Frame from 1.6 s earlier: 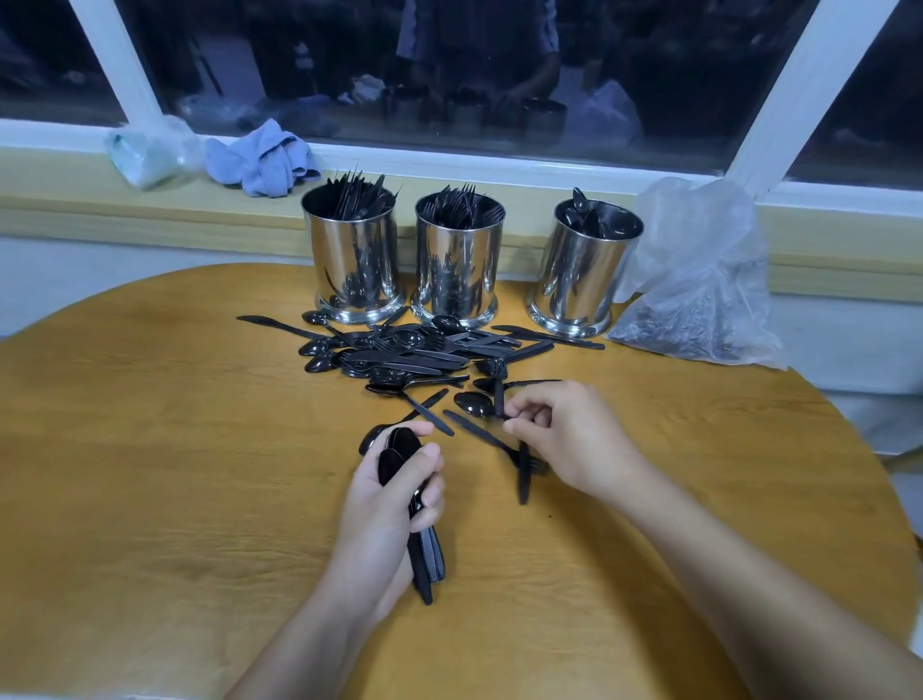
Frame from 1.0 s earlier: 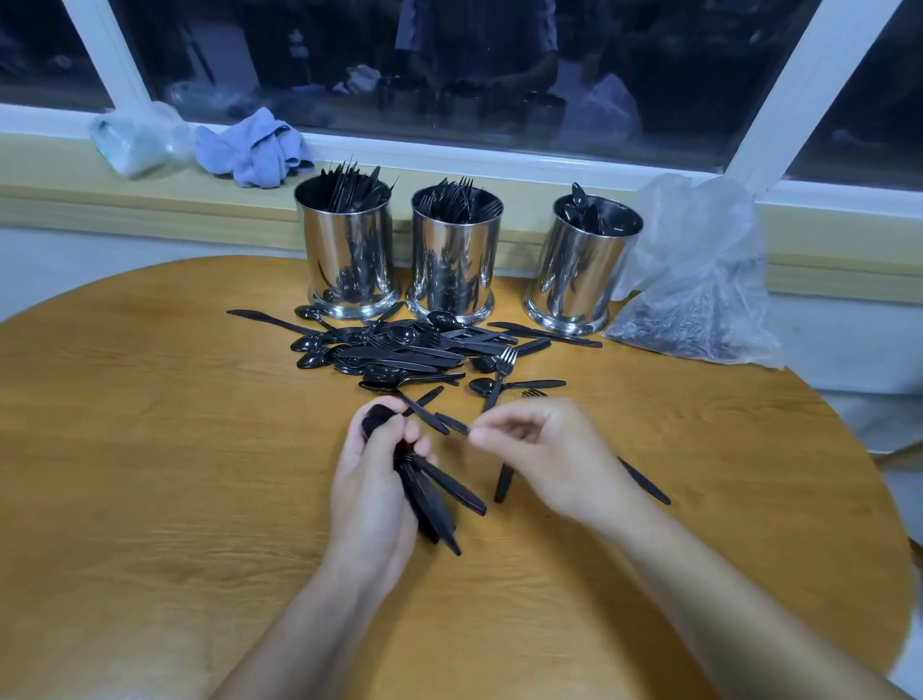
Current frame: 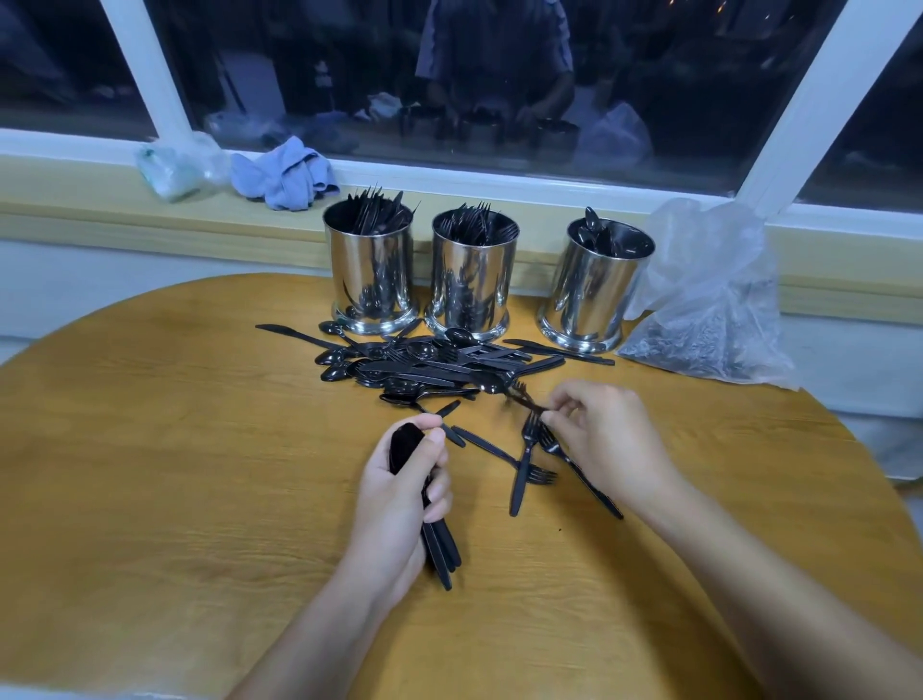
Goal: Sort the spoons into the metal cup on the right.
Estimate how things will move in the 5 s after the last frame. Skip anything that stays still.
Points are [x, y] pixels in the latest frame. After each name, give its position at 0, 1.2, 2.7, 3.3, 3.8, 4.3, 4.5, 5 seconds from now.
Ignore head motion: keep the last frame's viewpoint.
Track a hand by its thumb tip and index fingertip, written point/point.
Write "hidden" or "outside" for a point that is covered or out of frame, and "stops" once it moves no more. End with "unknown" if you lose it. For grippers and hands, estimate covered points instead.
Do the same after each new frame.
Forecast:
bunch of black plastic spoons: [427, 505] [361, 497] [357, 493] [359, 492] [360, 489] [351, 490] [349, 490] [382, 475]
black plastic spoon: hidden hidden [422, 414] [409, 412] [367, 452] hidden hidden hidden
black plastic spoon: [440, 414] [440, 414] [440, 414] [440, 414] [440, 414] [417, 450] [401, 444] [389, 458]
left hand: [440, 436]/[440, 428] [366, 421]/[380, 412] [374, 432]/[366, 415] [368, 426]/[353, 409] [368, 430]/[351, 417] [359, 430]/[338, 407] [350, 420]/[338, 409] [397, 409]/[384, 394]
right hand: [548, 416]/[550, 420] [451, 404]/[442, 380] [422, 441]/[447, 417] [439, 420]/[432, 419] [416, 463]/[400, 462] [433, 437]/[432, 429] [422, 433]/[430, 439] [419, 487]/[424, 502]

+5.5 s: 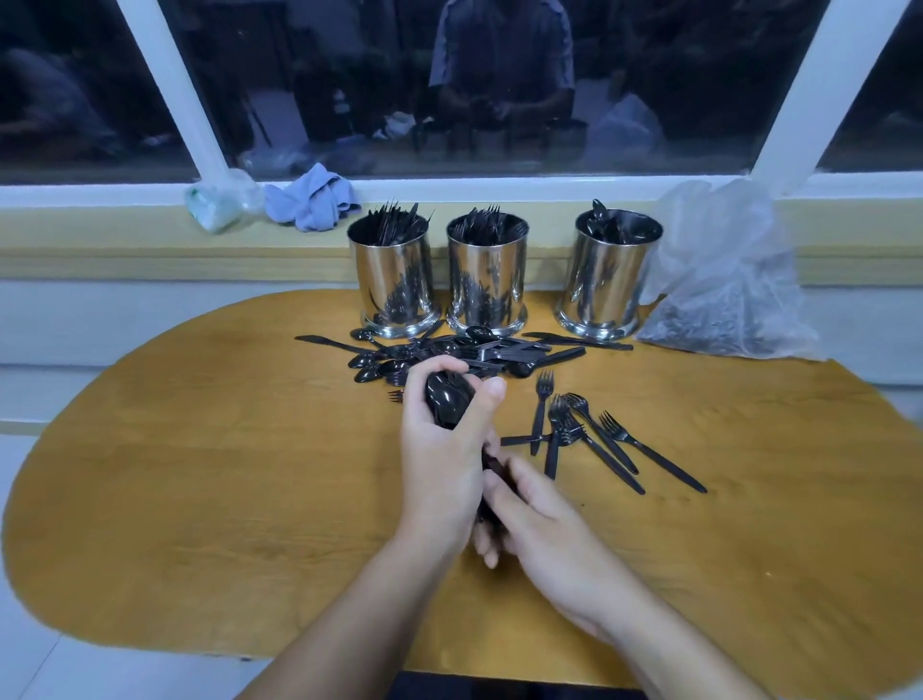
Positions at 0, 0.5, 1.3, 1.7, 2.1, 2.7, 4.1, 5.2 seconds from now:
bunch of black plastic spoons: [469, 440] [534, 430] [635, 160] [642, 197] [643, 211] hidden hidden hidden
black plastic fork: [554, 437] [554, 437] [554, 437] [554, 437] [554, 437] [554, 437] [554, 437] [542, 451]
left hand: [493, 385]/[463, 373] [567, 412]/[538, 385] [650, 146]/[638, 158] [666, 192]/[642, 193] [669, 220]/[657, 173] [672, 221]/[659, 203] [534, 464]/[536, 446] [558, 446]/[530, 457]
right hand: [482, 469]/[466, 477] [543, 491]/[542, 488] [633, 360]/[638, 356] [623, 371]/[638, 369] [623, 278]/[669, 243] [623, 276]/[663, 236] [606, 473]/[614, 486] [652, 472]/[657, 472]

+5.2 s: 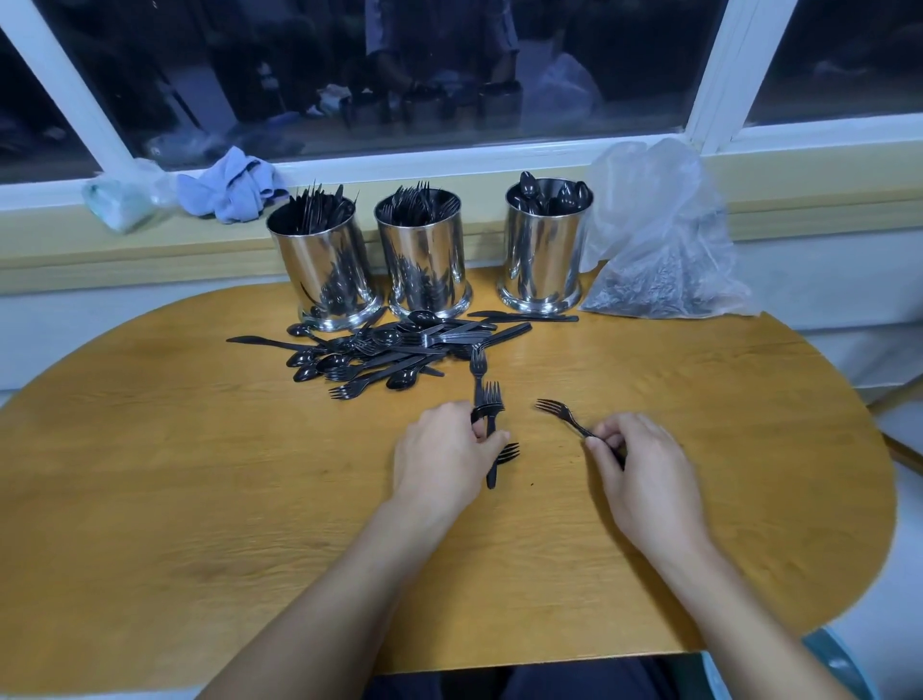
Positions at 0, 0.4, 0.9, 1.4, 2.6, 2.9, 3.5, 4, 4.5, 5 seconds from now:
bunch of black plastic forks: hidden [486, 407] [439, 469] [375, 484] [356, 475] [356, 474] [362, 452] [305, 333] [366, 333] [374, 395]
pile of black plastic cutlery: [397, 352] [397, 352] [397, 352] [397, 352] [397, 352] [397, 352] [397, 352] [408, 353] [413, 359] [423, 408]
black plastic fork: [477, 378] [477, 378] [477, 378] [477, 378] [473, 397] [477, 397] [395, 435] hidden hidden hidden
black plastic fork: [492, 433] [502, 404] hidden hidden hidden hidden hidden hidden hidden hidden
black plastic fork: [505, 455] [505, 455] [481, 452] [458, 449] hidden hidden hidden hidden hidden hidden
left hand: [503, 427]/[475, 442] [492, 431]/[487, 440] [447, 416]/[460, 455] [398, 435]/[396, 459] [366, 433]/[369, 442] [377, 435]/[374, 439] [388, 415]/[389, 429] [319, 322]/[326, 341] [372, 336]/[374, 316] [381, 400]/[387, 366]
right hand: [596, 443]/[601, 443] [587, 432]/[588, 447] [465, 474]/[475, 498] [496, 451]/[501, 445] [483, 418]/[494, 434] [466, 412]/[482, 406] [390, 459]/[402, 473] [433, 327]/[452, 311] [414, 335]/[433, 310] [430, 400]/[441, 372]

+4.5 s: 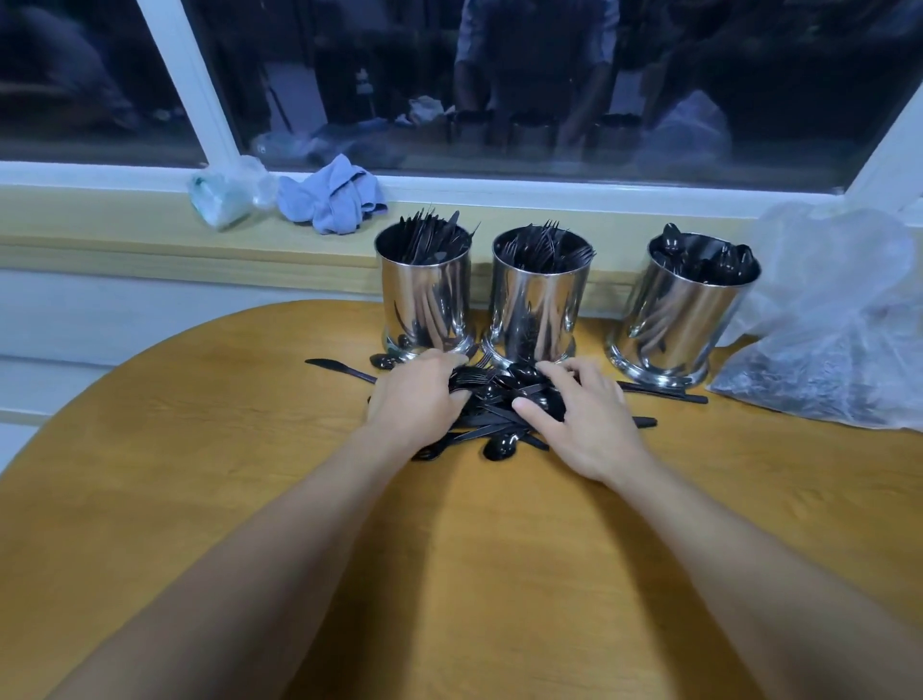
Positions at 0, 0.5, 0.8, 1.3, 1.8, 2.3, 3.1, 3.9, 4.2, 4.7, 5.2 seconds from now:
bunch of black plastic forks: [461, 381] [469, 463] [463, 499] [432, 581] [393, 620] [326, 643] [337, 661] [373, 647] [380, 646] [377, 648] [373, 652]
pile of black plastic cutlery: [493, 406] [504, 472] [511, 508] [518, 496] stops
black plastic fork: hidden hidden hidden [503, 577] [452, 608] [342, 607] hidden hidden hidden hidden hidden
black plastic fork: hidden hidden hidden hidden hidden hidden hidden [493, 568] [488, 566] [478, 585] [406, 650]
left hand: [468, 386]/[472, 362] [477, 471]/[487, 430] [476, 506]/[493, 481] [460, 570]/[447, 620] [453, 588]/[453, 586] [353, 572]/[364, 588] [386, 594]/[382, 583] [401, 593]/[406, 580] [405, 593]/[418, 580] [403, 594]/[415, 581] [392, 592]/[401, 605]
right hand: [521, 397]/[539, 365] [546, 492]/[549, 447] [566, 546]/[577, 500] [539, 616]/[570, 604] [485, 656]/[502, 682] [500, 604]/[505, 554] [502, 618]/[507, 624] [511, 565]/[508, 552] [507, 566]/[507, 564] [496, 571]/[503, 591] [478, 570]/[471, 580]

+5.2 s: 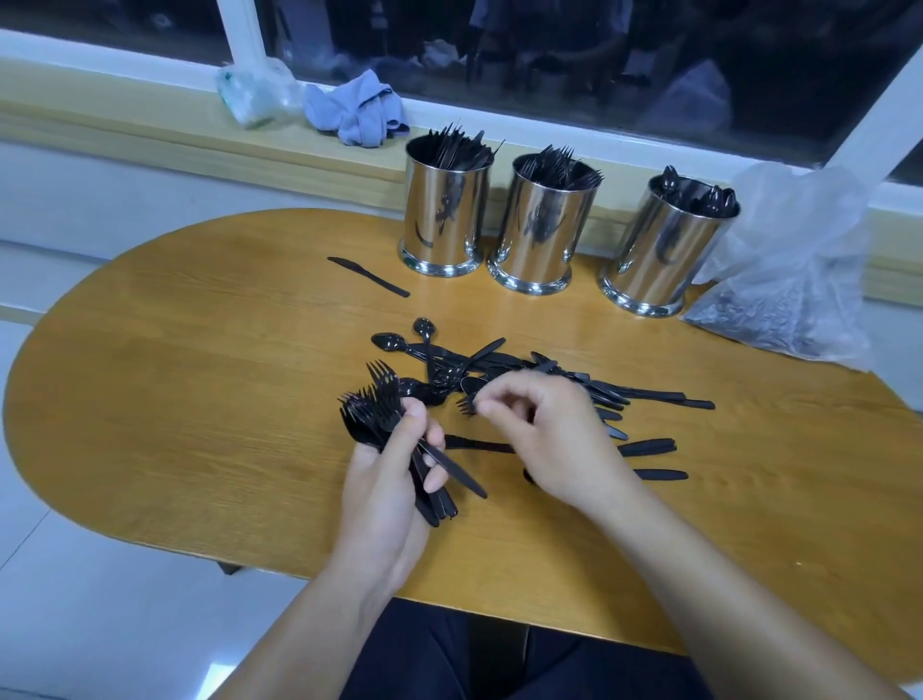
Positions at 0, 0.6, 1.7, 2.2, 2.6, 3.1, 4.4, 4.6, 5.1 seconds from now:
bunch of black plastic forks: [404, 447] [407, 453] [418, 451] [467, 448] [465, 471] [470, 482] [453, 453] stops
left hand: [421, 406]/[427, 418] [425, 403]/[434, 425] [441, 412]/[451, 413] [530, 424]/[512, 423] [482, 418]/[488, 434] [504, 435]/[498, 435] [475, 407]/[466, 442] [485, 410]/[475, 427] [487, 415]/[488, 424]
right hand: [488, 405]/[482, 411] [543, 370]/[540, 375] [573, 422]/[579, 433] [520, 459]/[531, 493] [612, 475]/[610, 458] [631, 481]/[628, 464] [593, 426]/[594, 402] [591, 431]/[594, 420] [604, 429]/[607, 423]

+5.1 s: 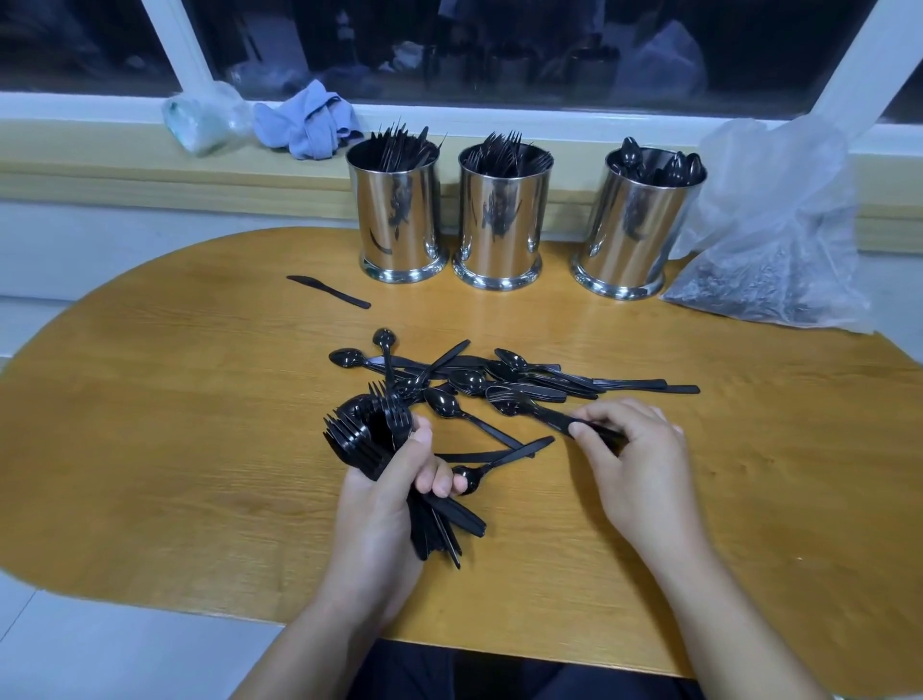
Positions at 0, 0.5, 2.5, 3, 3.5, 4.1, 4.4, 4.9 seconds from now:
bunch of black plastic forks: [399, 476] [403, 474] [384, 441] [453, 161] [495, 104] [506, 107] [504, 108] [503, 99]
right hand: [574, 428]/[575, 422] [590, 415]/[583, 425] [331, 483]/[378, 392] [504, 238]/[531, 207] [499, 216]/[561, 167] [495, 222]/[548, 168] stops

